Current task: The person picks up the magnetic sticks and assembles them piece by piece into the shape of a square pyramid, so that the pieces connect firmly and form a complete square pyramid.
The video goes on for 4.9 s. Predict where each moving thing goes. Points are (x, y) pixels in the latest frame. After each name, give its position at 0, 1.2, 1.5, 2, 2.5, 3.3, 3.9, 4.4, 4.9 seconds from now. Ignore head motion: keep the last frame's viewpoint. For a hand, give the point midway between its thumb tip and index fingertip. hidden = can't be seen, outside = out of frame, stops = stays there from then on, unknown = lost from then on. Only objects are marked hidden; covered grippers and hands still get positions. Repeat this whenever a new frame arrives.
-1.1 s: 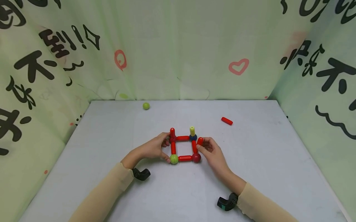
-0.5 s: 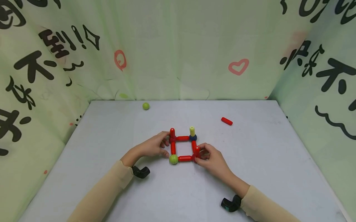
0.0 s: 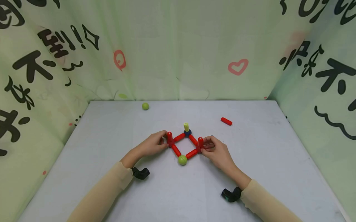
red magnetic stick: (200, 142) (196, 133) stops
red magnetic stick: (226, 121) (226, 121) (226, 121) (226, 121) (225, 122) (213, 128) (199, 143) (199, 148) (198, 147)
yellow-green magnetic stick: (186, 127) (175, 134) (175, 134) (174, 134) (175, 133) (173, 131) stops
red magnetic stick: (170, 136) (174, 153) (174, 152) stops
left hand: (174, 141) (176, 149) (178, 137) (182, 137) (182, 137) (180, 135) (180, 135) (175, 145) (180, 152)
right hand: (206, 145) (202, 136) (209, 133) (228, 122) (229, 123) (216, 129) (203, 145) (203, 150) (203, 149)

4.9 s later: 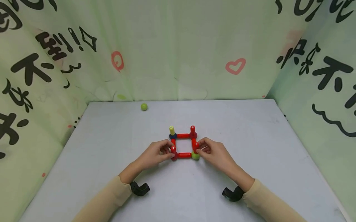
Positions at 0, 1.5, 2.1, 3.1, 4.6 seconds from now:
red magnetic stick: (192, 129) (192, 129) (192, 129) (187, 135) (188, 135)
red magnetic stick: (197, 147) (190, 144) stops
green magnetic ball: (144, 107) (144, 107) (144, 107) (144, 107) (145, 115)
yellow-green magnetic stick: (172, 130) (172, 130) (172, 129) (179, 135) (178, 136)
red magnetic stick: (173, 150) (179, 144) stops
left hand: (179, 152) (185, 146) (177, 129) (184, 135) (154, 114)
right hand: (201, 149) (195, 145) (197, 127) (193, 136) (198, 139)

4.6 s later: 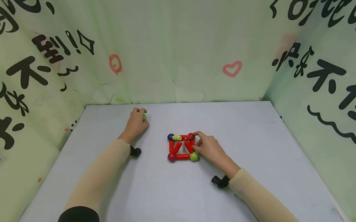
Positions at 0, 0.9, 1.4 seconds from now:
green magnetic ball: (144, 117) (180, 131) (183, 139)
left hand: (152, 116) (186, 131) (186, 139)

